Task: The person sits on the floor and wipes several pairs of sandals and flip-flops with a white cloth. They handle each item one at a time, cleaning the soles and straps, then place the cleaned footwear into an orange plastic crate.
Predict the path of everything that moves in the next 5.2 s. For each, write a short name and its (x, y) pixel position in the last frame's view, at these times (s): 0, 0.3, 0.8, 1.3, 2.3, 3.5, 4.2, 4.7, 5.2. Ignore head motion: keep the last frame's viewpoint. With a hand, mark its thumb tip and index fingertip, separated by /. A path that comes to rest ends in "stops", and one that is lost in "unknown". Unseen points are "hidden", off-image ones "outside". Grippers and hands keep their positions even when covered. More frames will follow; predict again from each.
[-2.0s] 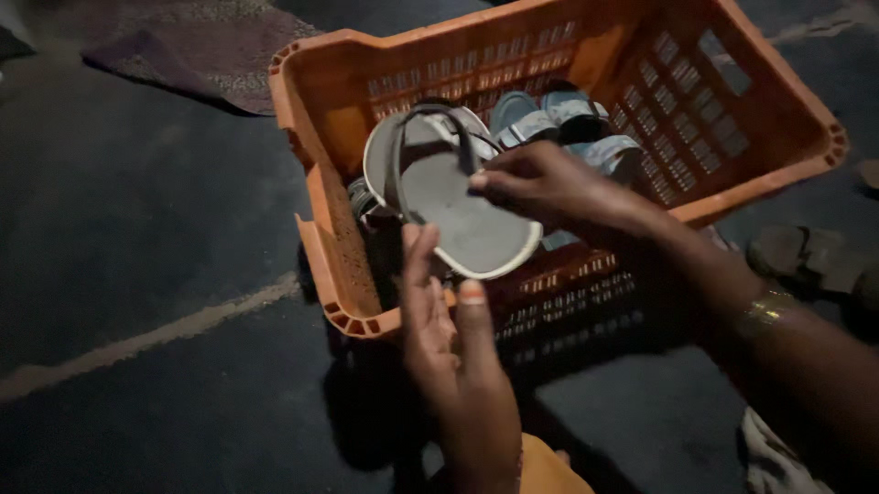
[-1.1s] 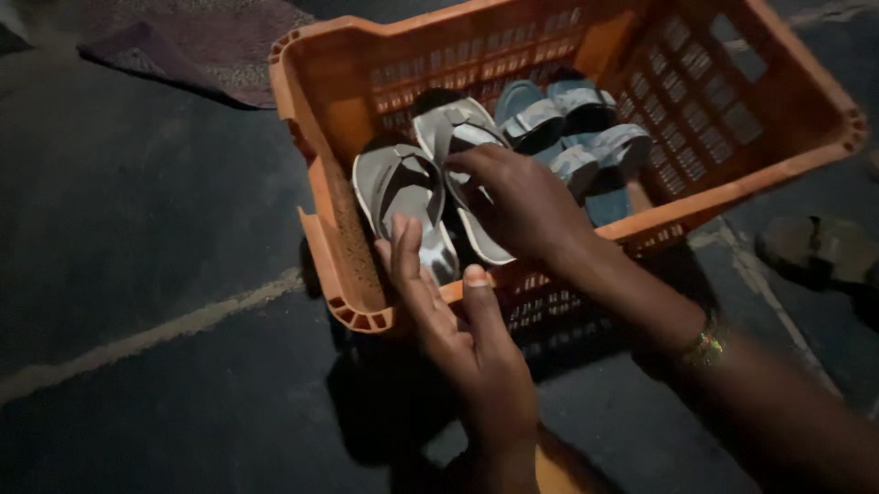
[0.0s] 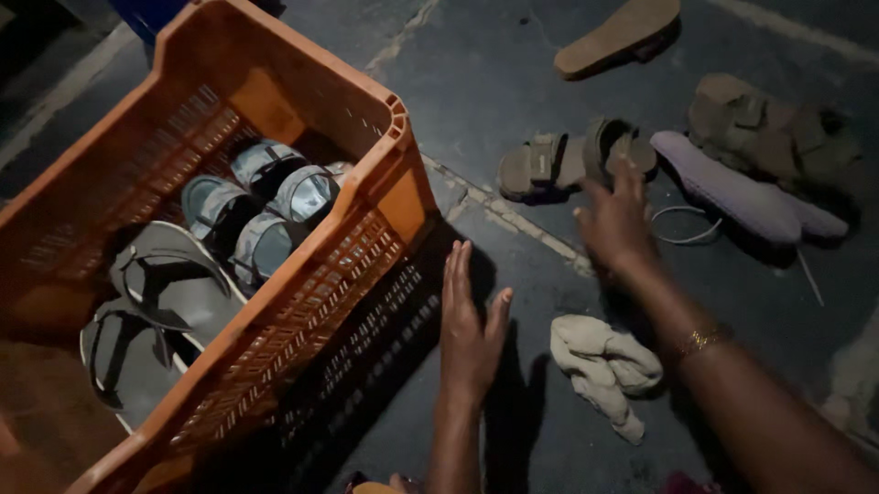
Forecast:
olive-brown strap sandal: (574, 162) (571, 152) (550, 175) (544, 173) (527, 214) (535, 245) (538, 244) (540, 247) (545, 247)
white cloth: (604, 368) (604, 368) (604, 368) (604, 368) (614, 330) (589, 285) (580, 298) (599, 322) (589, 334)
left hand: (509, 289)/(467, 245) (513, 286)/(472, 237) (528, 291)/(502, 240) (524, 294)/(507, 247) (502, 300)/(517, 254) (545, 306)/(546, 280) (543, 305)/(544, 274) (562, 318)/(539, 287) (546, 306)/(543, 290)
right hand: (577, 214)/(580, 183) (580, 194)/(580, 175) (554, 268)/(545, 236) (548, 244)/(537, 216) (616, 311)/(607, 292) (576, 303)/(581, 267) (579, 312)/(569, 286) (601, 332)/(591, 314) (585, 345)/(574, 323)

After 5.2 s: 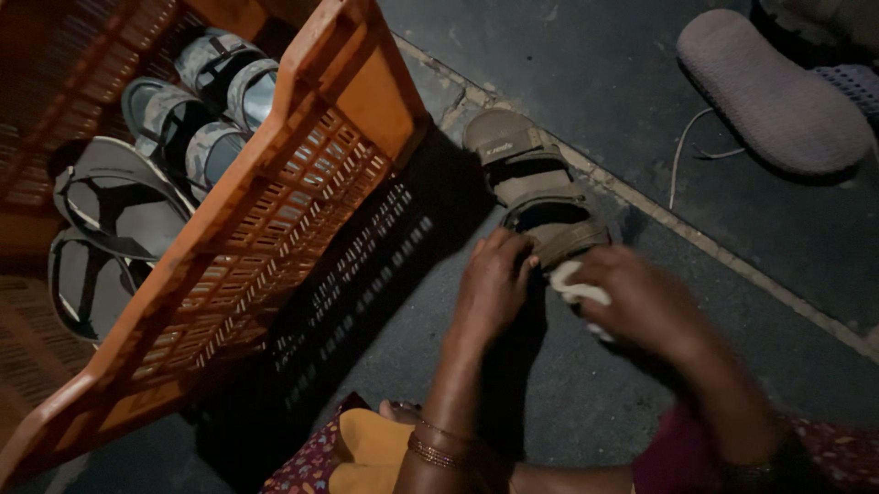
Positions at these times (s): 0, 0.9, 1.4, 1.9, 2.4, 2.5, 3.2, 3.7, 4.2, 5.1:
olive-brown strap sandal: (536, 192) (534, 195) (536, 187) (537, 194) (529, 199) (531, 199) (540, 200) (564, 223) (561, 225) (560, 232)
white cloth: (582, 291) (632, 261) (571, 247) (578, 282) (598, 228) (565, 240) (641, 258) (609, 311) (551, 249) (551, 244)
left hand: (535, 260)/(533, 241) (524, 251)/(509, 217) (530, 259)/(514, 210) (534, 262)/(516, 212) (544, 266)/(537, 233) (540, 265)/(535, 236) (527, 255)/(527, 221) (498, 257)/(521, 217) (523, 262)/(497, 237) (492, 260)/(471, 232)
right hand: (580, 302)/(570, 277) (627, 261)/(625, 238) (543, 278)/(551, 226) (587, 300)/(571, 283) (599, 267)/(584, 233) (570, 284)/(551, 252) (642, 245)/(625, 200) (602, 305)/(571, 280) (565, 278)/(550, 231) (572, 264)/(543, 234)

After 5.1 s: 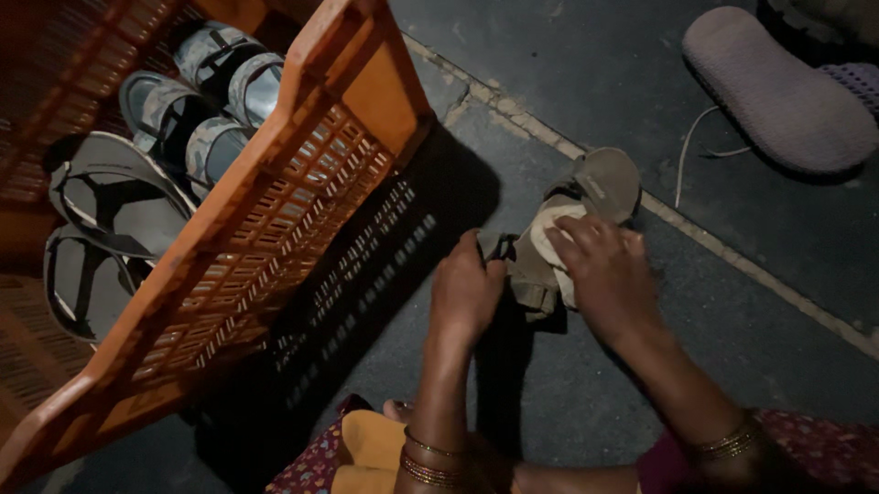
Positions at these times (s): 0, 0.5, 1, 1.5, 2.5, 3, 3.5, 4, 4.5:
olive-brown strap sandal: (567, 229) (572, 231) (573, 231) (578, 226) (563, 225) (536, 234) stops
white cloth: (559, 242) (555, 239) (568, 243) (560, 253) (611, 215) (637, 251) (594, 222) (613, 218) (633, 214)
left hand: (498, 257)/(476, 230) (502, 257)/(478, 226) (503, 248)/(482, 228) (519, 236)/(481, 209) (564, 274)/(579, 242) (541, 272)/(551, 240) (565, 264)/(557, 224) (564, 265)/(557, 244) (566, 264)/(558, 246)
right hand: (579, 262)/(550, 231) (553, 282)/(520, 265) (583, 266)/(563, 231) (566, 293)/(551, 274) (600, 265)/(601, 216) (628, 274)/(626, 237) (601, 259)/(580, 216) (621, 246)/(604, 211) (645, 222)/(633, 185)

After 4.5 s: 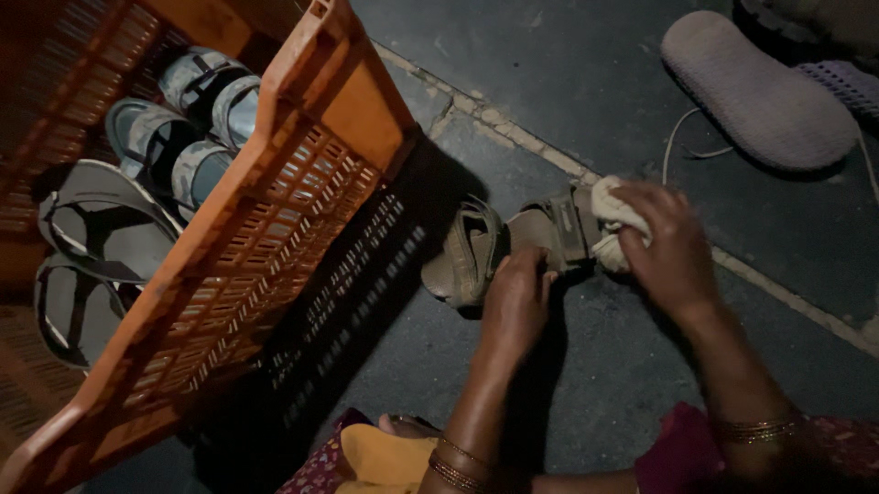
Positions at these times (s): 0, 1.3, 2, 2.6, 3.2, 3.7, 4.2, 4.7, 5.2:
olive-brown strap sandal: (519, 244) (518, 243) (518, 239) (534, 236) (564, 240) stops
white cloth: (617, 220) (610, 248) (607, 214) (556, 249) (583, 233) (582, 236) (574, 231) (564, 234) (574, 236)
left hand: (552, 271)/(544, 253) (552, 268)/(542, 252) (528, 253)/(527, 225) (493, 251)/(454, 201) (538, 279)/(503, 250) (533, 300)/(542, 289) (526, 290)/(535, 279) (519, 286)/(533, 268) (522, 293)/(532, 277)
right hand: (629, 227)/(615, 191) (617, 275)/(593, 248) (617, 234)/(610, 193) (565, 257)/(551, 228) (569, 269)/(547, 235) (554, 268)/(544, 224) (547, 256)/(524, 221) (552, 269)/(524, 246) (546, 252)/(527, 219)

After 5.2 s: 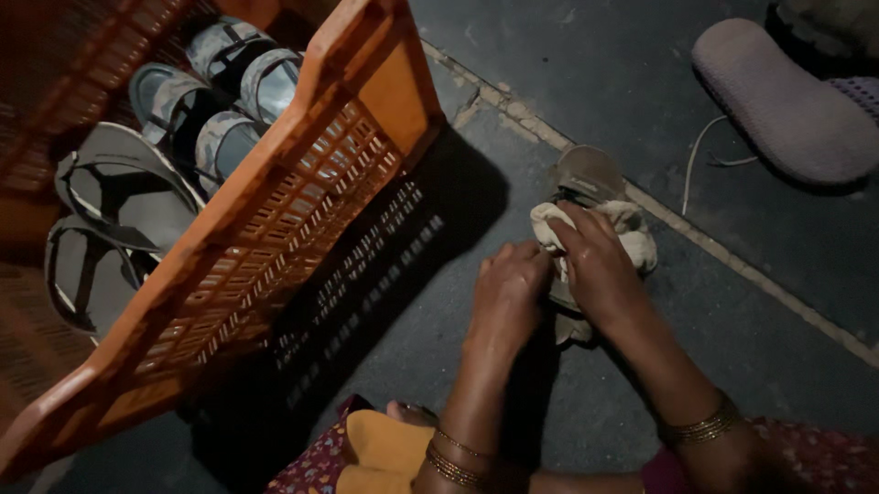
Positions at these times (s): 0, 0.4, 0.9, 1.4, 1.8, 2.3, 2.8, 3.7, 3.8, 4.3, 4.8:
white cloth: (595, 235) (588, 235) (625, 220) (595, 223) (648, 250) (653, 235) (677, 265) (644, 238) (644, 218) (633, 242) (589, 270)
left hand: (538, 289)/(551, 273) (537, 287)/(553, 268) (541, 287)/(551, 266) (543, 297)/(552, 270) (543, 294)/(554, 267) (540, 299)/(552, 263) (545, 300)/(549, 265) (577, 327)/(564, 254) (595, 321)/(569, 230) (537, 246)/(541, 227) (549, 244)/(562, 204)
right hand: (565, 250)/(549, 216) (577, 267)/(558, 236) (630, 227)/(619, 198) (608, 245)/(594, 212) (658, 250)/(649, 229) (668, 232)/(658, 206) (686, 242)/(667, 236) (679, 222)/(652, 204) (701, 206)/(675, 185) (672, 209)/(639, 190) (584, 244)/(569, 195)

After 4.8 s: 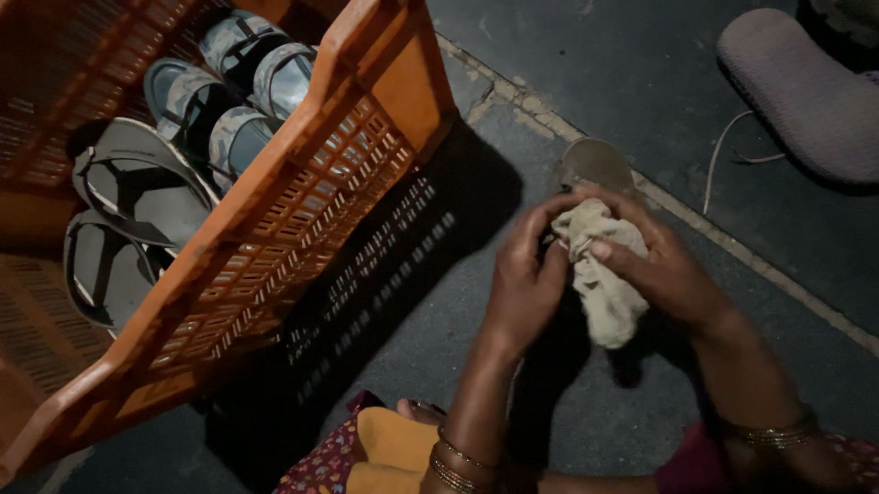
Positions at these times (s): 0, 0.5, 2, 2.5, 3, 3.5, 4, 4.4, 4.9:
olive-brown strap sandal: (591, 233) (584, 237) (574, 247) (586, 241) (596, 248) (555, 258) (556, 236) (590, 181) (603, 193)
white cloth: (604, 268) (630, 203) (543, 211) (702, 270) (697, 284) (628, 274) (572, 261) (693, 214) (640, 231)
left hand: (564, 240)/(577, 199) (605, 334)/(595, 248) (601, 329)/(583, 267) (572, 290)/(586, 260) (577, 281)/(589, 255) (485, 285)/(508, 246) (550, 331)/(530, 243) (596, 279)/(559, 196) (573, 248)/(563, 256)
right hand: (600, 240)/(585, 190) (617, 196)/(631, 153) (557, 213)/(546, 197) (689, 247)/(705, 224) (691, 261)/(659, 225) (633, 258)/(626, 220) (571, 271)/(572, 234) (700, 199)/(726, 169) (624, 226)/(641, 183)

